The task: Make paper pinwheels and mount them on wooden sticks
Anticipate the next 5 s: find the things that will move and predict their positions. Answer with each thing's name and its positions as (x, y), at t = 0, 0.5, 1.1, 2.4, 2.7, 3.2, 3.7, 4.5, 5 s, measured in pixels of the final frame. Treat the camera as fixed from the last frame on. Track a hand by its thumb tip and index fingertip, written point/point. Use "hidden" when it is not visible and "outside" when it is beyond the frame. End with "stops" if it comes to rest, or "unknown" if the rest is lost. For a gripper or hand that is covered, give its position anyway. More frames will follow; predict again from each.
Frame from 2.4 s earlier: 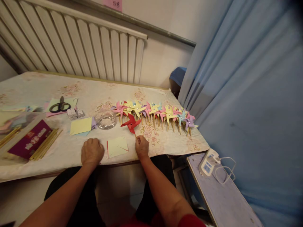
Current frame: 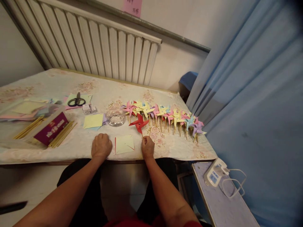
red paper pinwheel on a stick: (140, 124) (140, 124) (140, 124) (153, 116) (158, 115) (158, 113) stops
right hand: (145, 140)/(142, 138) (145, 140)/(142, 139) (145, 140)/(143, 139) (153, 131)/(152, 130) (157, 129)/(155, 128) (157, 127)/(155, 126) (157, 125)/(155, 124) (157, 126)/(155, 125) (156, 129)/(156, 129)

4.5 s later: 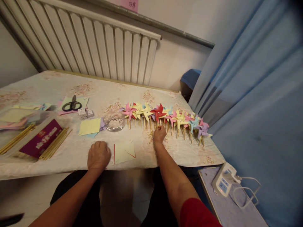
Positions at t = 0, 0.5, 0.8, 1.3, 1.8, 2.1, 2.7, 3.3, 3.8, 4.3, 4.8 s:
right hand: (159, 129)/(157, 128) (158, 132)/(158, 133) (158, 131)/(158, 132) (158, 131)/(158, 132) (158, 130)/(157, 132) (158, 131)/(157, 132) (158, 135)/(156, 136) (143, 145)/(140, 147) stops

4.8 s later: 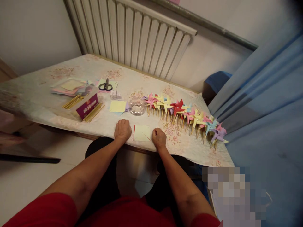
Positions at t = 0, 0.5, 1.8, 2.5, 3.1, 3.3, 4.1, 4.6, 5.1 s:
pale green slit paper square: (143, 133) (143, 133) (143, 133) (143, 133) (143, 133) (143, 133) (141, 125) (143, 123) (142, 120)
left hand: (129, 125)/(128, 125) (128, 125)/(128, 125) (128, 125)/(128, 125) (129, 125)/(130, 126) (133, 126)/(135, 128) (136, 126)/(135, 129) (137, 122)/(135, 123) (141, 118)/(138, 118) (142, 115)/(140, 115)

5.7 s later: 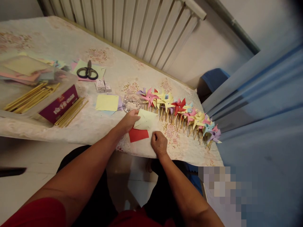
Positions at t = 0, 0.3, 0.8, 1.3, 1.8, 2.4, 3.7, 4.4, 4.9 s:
left hand: (142, 119)/(143, 113) (143, 117)/(146, 113) (135, 116)/(139, 115) (133, 117)/(136, 117) (134, 121)/(139, 120) (140, 129)/(143, 128) (140, 127)/(144, 127) (129, 123)/(133, 123) (131, 122)/(133, 120)
right hand: (155, 135)/(152, 135) (155, 135)/(152, 135) (155, 135)/(152, 136) (156, 135)/(153, 130) (157, 135)/(154, 130) (152, 130)/(148, 123) (153, 129)/(149, 122) (158, 129)/(154, 126) (155, 135)/(153, 131)

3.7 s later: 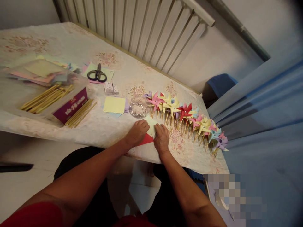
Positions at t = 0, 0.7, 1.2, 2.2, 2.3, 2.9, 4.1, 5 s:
left hand: (146, 130)/(149, 130) (135, 126)/(139, 125) (137, 125)/(139, 123) (137, 126)/(140, 124) (137, 127)/(140, 124) (146, 131)/(145, 131) unknown
right hand: (158, 133)/(154, 126) (163, 133)/(159, 129) (160, 139)/(158, 135) (157, 135)/(154, 130) (157, 133)/(154, 130) (160, 131)/(157, 129) (157, 130)/(154, 129) (158, 129)/(155, 127)

